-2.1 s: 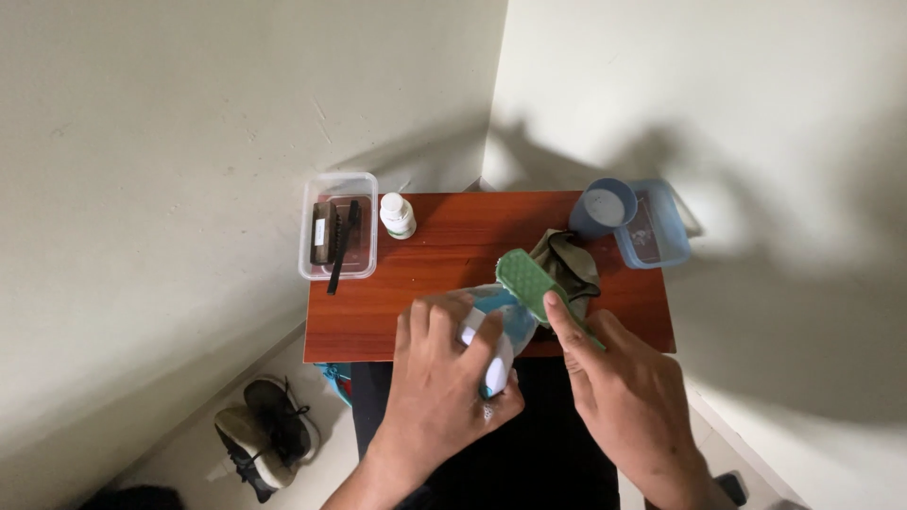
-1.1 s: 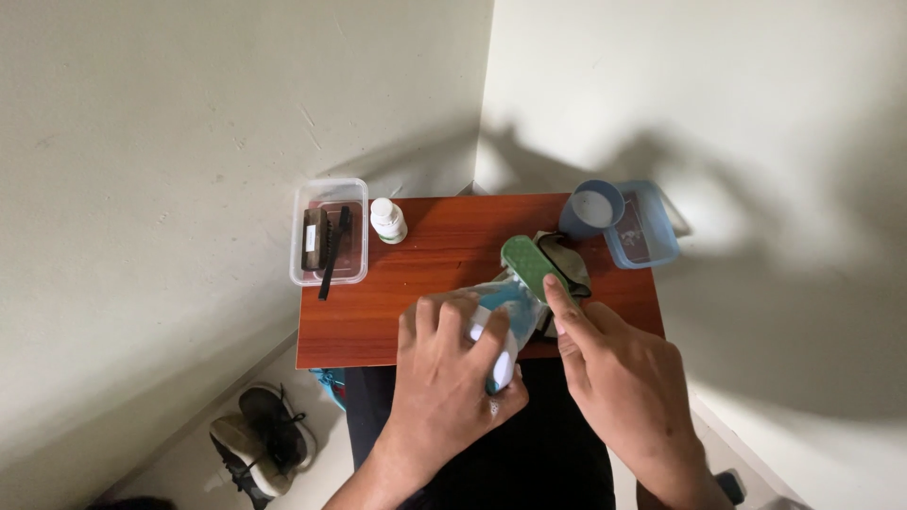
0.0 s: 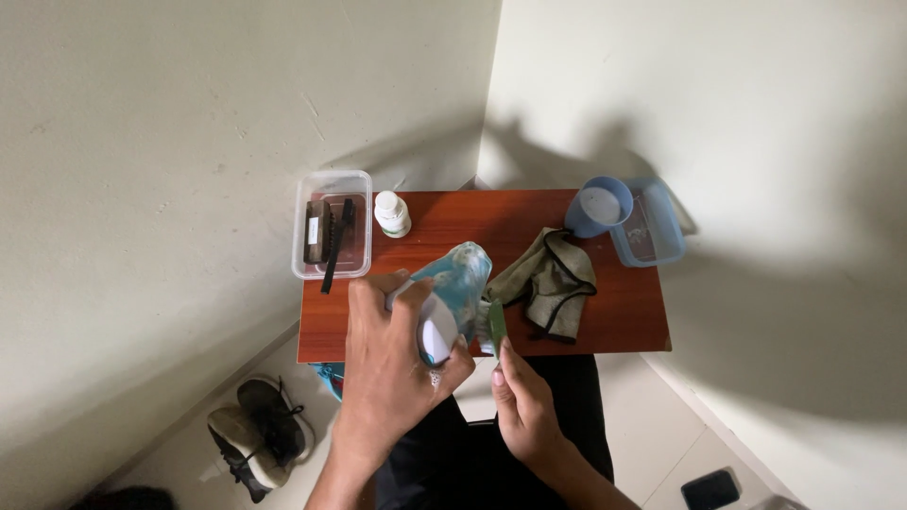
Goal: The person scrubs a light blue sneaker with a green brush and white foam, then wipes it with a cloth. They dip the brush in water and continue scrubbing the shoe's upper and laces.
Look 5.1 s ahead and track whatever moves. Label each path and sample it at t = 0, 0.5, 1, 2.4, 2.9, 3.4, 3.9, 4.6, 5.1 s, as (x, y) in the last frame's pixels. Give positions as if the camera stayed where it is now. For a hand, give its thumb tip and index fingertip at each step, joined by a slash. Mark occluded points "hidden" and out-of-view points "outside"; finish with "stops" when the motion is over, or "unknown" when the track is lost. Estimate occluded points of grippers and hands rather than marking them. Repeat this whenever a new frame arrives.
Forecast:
light blue sneaker: (451, 293) (447, 291) (437, 317) (452, 276) stops
green brush with white bristles: (495, 331) (472, 322) (506, 327) (493, 284) (538, 268) (556, 225) (378, 241) (353, 246) (350, 246)
left hand: (458, 343)/(426, 283) (457, 343)/(421, 278) (448, 373)/(395, 303) (470, 365)/(413, 325) (460, 358)/(431, 309) (532, 302)/(526, 269) (346, 282)/(355, 266) (323, 285)/(327, 269) (462, 290)/(459, 272)
right hand: (497, 382)/(504, 346) (477, 363)/(474, 334) (501, 359)/(492, 330) (494, 312)/(504, 287) (542, 301)/(545, 293) (567, 270)/(572, 251) (397, 280)/(390, 263) (357, 259)/(356, 241) (513, 265)/(510, 249)

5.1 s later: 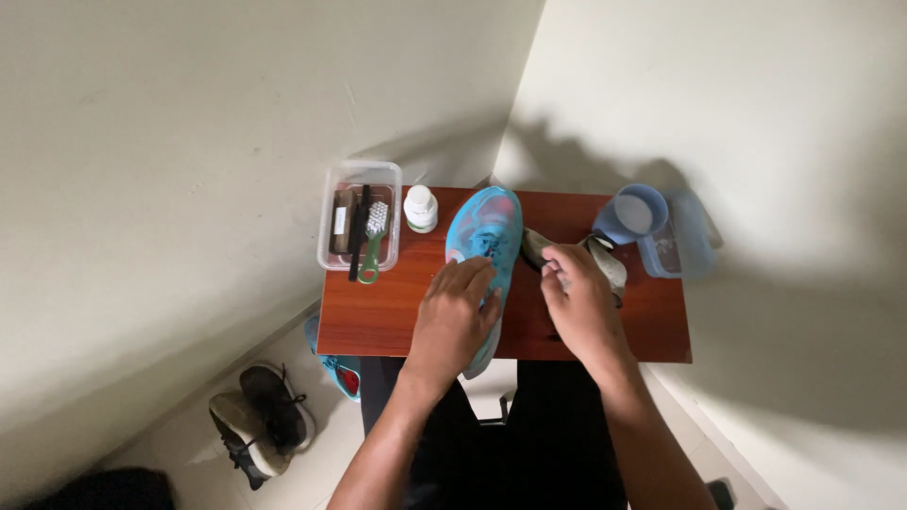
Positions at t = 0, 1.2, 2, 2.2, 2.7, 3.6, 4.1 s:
grey-green cloth with black trim: (592, 266) (577, 277) (578, 291) (566, 320) (530, 372) (485, 348) (486, 354)
left hand: (497, 290)/(495, 271) (570, 339)/(567, 325) (570, 357)/(560, 350) (553, 393)/(545, 384) (455, 412)/(442, 402) (441, 314)/(430, 316) (408, 334)/(405, 331)
right hand: (550, 267)/(547, 251) (612, 315)/(607, 308) (601, 328)/(601, 322) (587, 361)/(599, 351) (554, 395)/(553, 385) (511, 363)/(512, 339) (573, 352)/(564, 329)

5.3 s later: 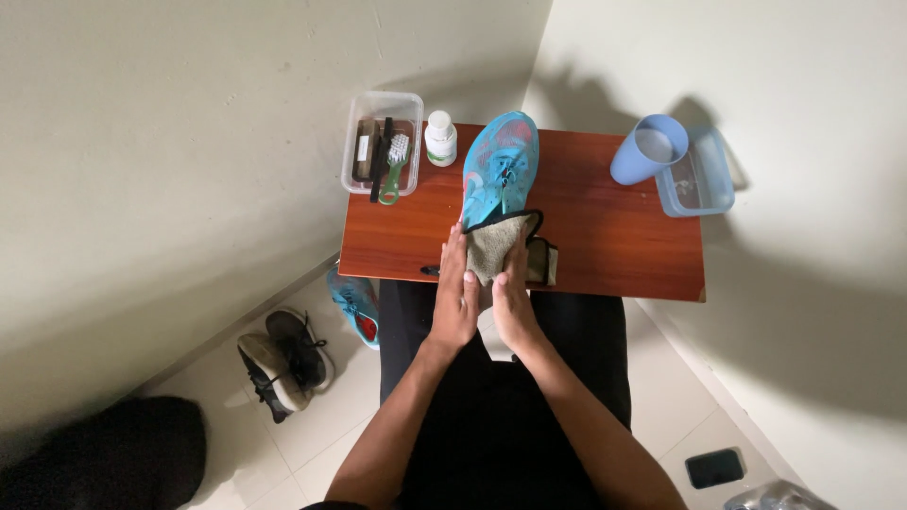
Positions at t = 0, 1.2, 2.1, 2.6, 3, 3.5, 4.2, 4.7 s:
left hand: (470, 272)/(464, 231) (484, 259)/(493, 235) (484, 264)/(494, 239) (490, 273)/(492, 236) (494, 272)/(494, 234) (503, 262)/(496, 236) (496, 263)/(493, 239) (505, 262)/(493, 239)
right hand: (505, 276)/(516, 228) (500, 275)/(531, 249) (497, 266)/(521, 238) (502, 266)/(523, 240) (504, 267)/(523, 238) (495, 266)/(505, 225) (505, 260)/(512, 235) (498, 265)/(509, 235)

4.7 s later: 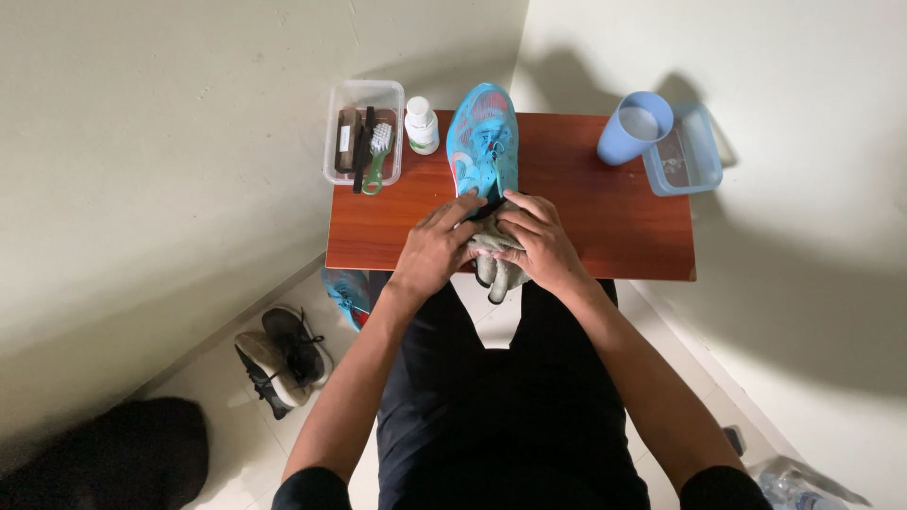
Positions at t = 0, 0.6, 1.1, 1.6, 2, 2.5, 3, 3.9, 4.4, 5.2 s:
grey-green cloth with black trim: (495, 252) (541, 266) (548, 260) (511, 292) (617, 232) (622, 224) stops
left hand: (492, 253)/(480, 230) (468, 237)/(470, 206) (476, 241)/(487, 215) (477, 244)/(487, 219) (483, 207)/(471, 192) (479, 189)/(469, 183) (453, 187)/(459, 187) (464, 188)/(468, 189) (486, 163)/(488, 152) (476, 144)/(485, 138)
right hand: (486, 256)/(496, 225) (581, 261)/(569, 257) (521, 249)/(524, 221) (514, 292)/(507, 270) (669, 201)/(669, 180) (542, 205)/(553, 177) (527, 186)/(523, 182) (505, 178)/(502, 170) (515, 144)/(512, 137) (518, 145)/(511, 130)

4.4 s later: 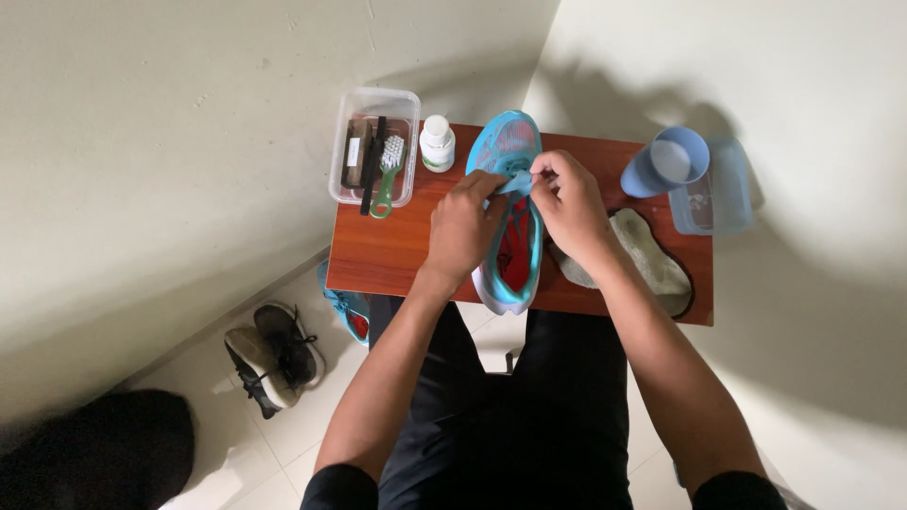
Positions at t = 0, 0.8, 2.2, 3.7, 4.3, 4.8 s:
green brush with white bristles: (388, 174) (388, 174) (388, 174) (391, 168) (403, 135) (410, 160)
left hand: (504, 198)/(507, 186) (496, 179)/(505, 173) (487, 235)/(482, 217) (373, 197)/(375, 221) (424, 213)/(411, 199) (431, 223)/(414, 204)
right hand: (536, 180)/(533, 171) (539, 179)/(533, 161) (568, 221)/(561, 216) (368, 186)/(389, 172) (415, 168)/(406, 142) (426, 183)/(420, 165)

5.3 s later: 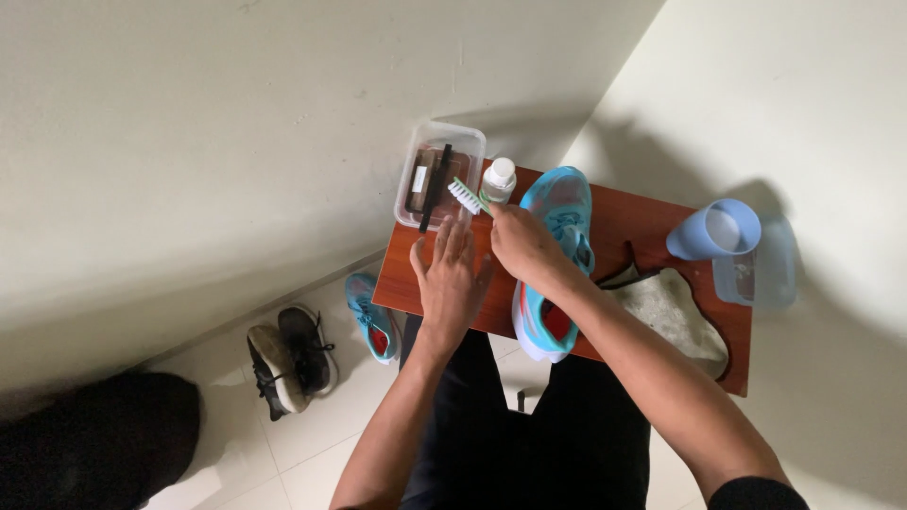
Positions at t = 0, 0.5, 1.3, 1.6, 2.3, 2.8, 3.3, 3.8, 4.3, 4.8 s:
green brush with white bristles: (473, 201) (598, 185) (804, 286) (792, 275) (777, 282) (841, 278) (819, 281) (799, 290) (795, 285) (795, 302)
left hand: (486, 255)/(471, 234) (588, 259)/(584, 225) (792, 338)/(798, 313) (765, 333)/(770, 308) (754, 333)/(759, 307) (760, 337)/(765, 314) (788, 312)/(793, 286) (777, 335)/(781, 301) (761, 337)/(760, 308) (786, 327)/(788, 301)
right hand: (494, 221)/(487, 212) (618, 222)/(610, 194) (801, 317)/(799, 300) (783, 306)/(786, 285) (785, 308)/(770, 307) (842, 308)/(819, 293) (807, 304)/(799, 294) (797, 318)/(789, 314) (799, 314)/(781, 311) (782, 329)/(769, 316)

